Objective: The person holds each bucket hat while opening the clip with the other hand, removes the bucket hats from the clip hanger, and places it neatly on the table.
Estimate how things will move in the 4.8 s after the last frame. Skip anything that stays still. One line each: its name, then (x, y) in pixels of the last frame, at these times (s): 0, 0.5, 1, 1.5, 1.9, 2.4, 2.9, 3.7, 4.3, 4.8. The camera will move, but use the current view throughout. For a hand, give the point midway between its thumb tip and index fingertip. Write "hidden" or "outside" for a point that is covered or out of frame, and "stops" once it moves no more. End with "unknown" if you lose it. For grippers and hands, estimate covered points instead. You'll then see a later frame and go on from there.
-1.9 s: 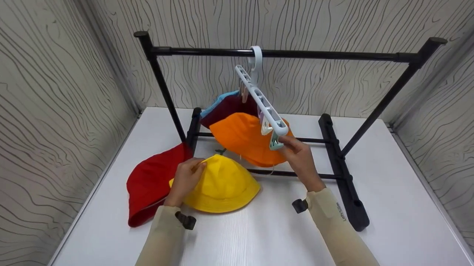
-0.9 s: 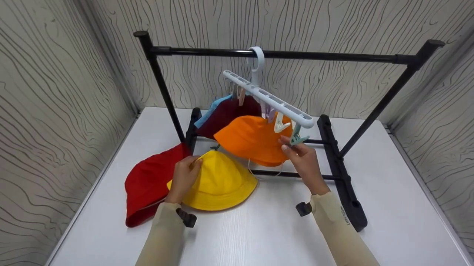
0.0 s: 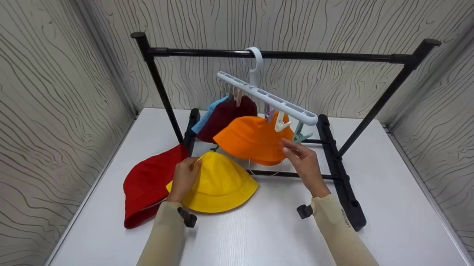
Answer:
yellow bucket hat: (218, 183) (220, 183) (221, 184) (221, 184) (221, 185) (221, 186) (226, 194) stops
left hand: (208, 165) (208, 166) (208, 166) (209, 168) (212, 170) (212, 171) (208, 169) (202, 145) (215, 135) (230, 129)
right hand: (288, 150) (290, 153) (289, 154) (290, 155) (291, 155) (292, 154) (294, 153) (296, 147) (298, 142) (296, 136)

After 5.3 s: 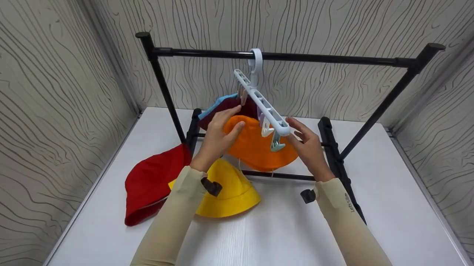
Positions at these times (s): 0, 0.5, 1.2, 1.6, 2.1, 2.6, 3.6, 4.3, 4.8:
orange bucket hat: (255, 144) (255, 144) (255, 144) (256, 149) (256, 150) (256, 152) (257, 156) (258, 160) (259, 163)
left hand: (248, 121) (258, 119) (266, 119) (269, 119) (269, 118) (268, 117) (264, 116) stops
right hand: (291, 132) (287, 127) (282, 130) (280, 130) (280, 132) (279, 131) (275, 136) stops

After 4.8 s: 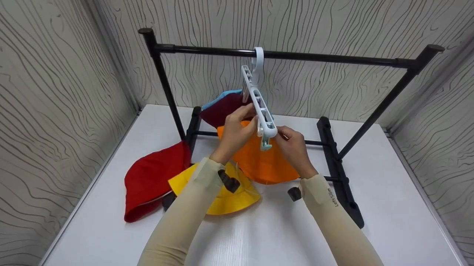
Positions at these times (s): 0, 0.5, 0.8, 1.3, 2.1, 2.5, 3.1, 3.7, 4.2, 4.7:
orange bucket hat: (261, 158) (264, 160) (264, 162) (264, 165) (267, 168) (268, 170) (272, 174) (277, 180) (278, 183) (280, 186)
pale blue clip hanger: (258, 100) (259, 99) (260, 98) (272, 94) stops
left hand: (265, 117) (265, 116) (265, 116) (262, 121) (251, 135) (246, 141) (244, 146) (241, 149) (240, 152) (239, 155)
right hand: (276, 137) (277, 140) (278, 144) (279, 149) (284, 154) (287, 157) (291, 162) (294, 166) (299, 167) (303, 168)

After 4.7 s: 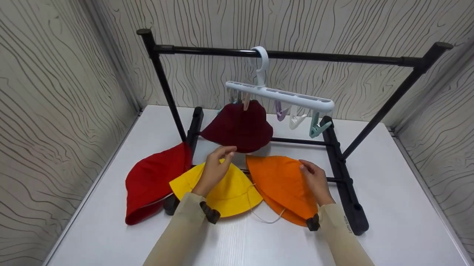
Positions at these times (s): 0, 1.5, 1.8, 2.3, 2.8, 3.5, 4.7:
left hand: (241, 157) (237, 155) (229, 148) (224, 131) (229, 115) (241, 106) (250, 101)
right hand: (306, 168) (306, 173) (305, 171) (302, 152) (290, 133) (275, 119) (261, 106)

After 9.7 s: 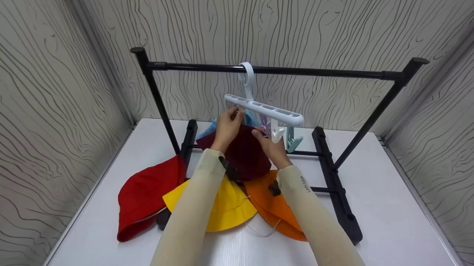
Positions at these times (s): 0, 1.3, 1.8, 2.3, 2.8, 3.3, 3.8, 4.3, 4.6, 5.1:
maroon bucket hat: (245, 153) (254, 155) (263, 155) (288, 162) (306, 171) (324, 182) (335, 193) (342, 201) (344, 205) (347, 212)
pale blue clip hanger: (261, 108) (242, 115) stops
left hand: (250, 120) (244, 122) (240, 128) (238, 137) (237, 145) (236, 149) (235, 153) (235, 155) (233, 157) (233, 160)
right hand: (259, 135) (273, 138) (286, 142) (307, 141) (322, 150) (338, 161) (353, 171) (364, 178) (367, 182) (370, 190)

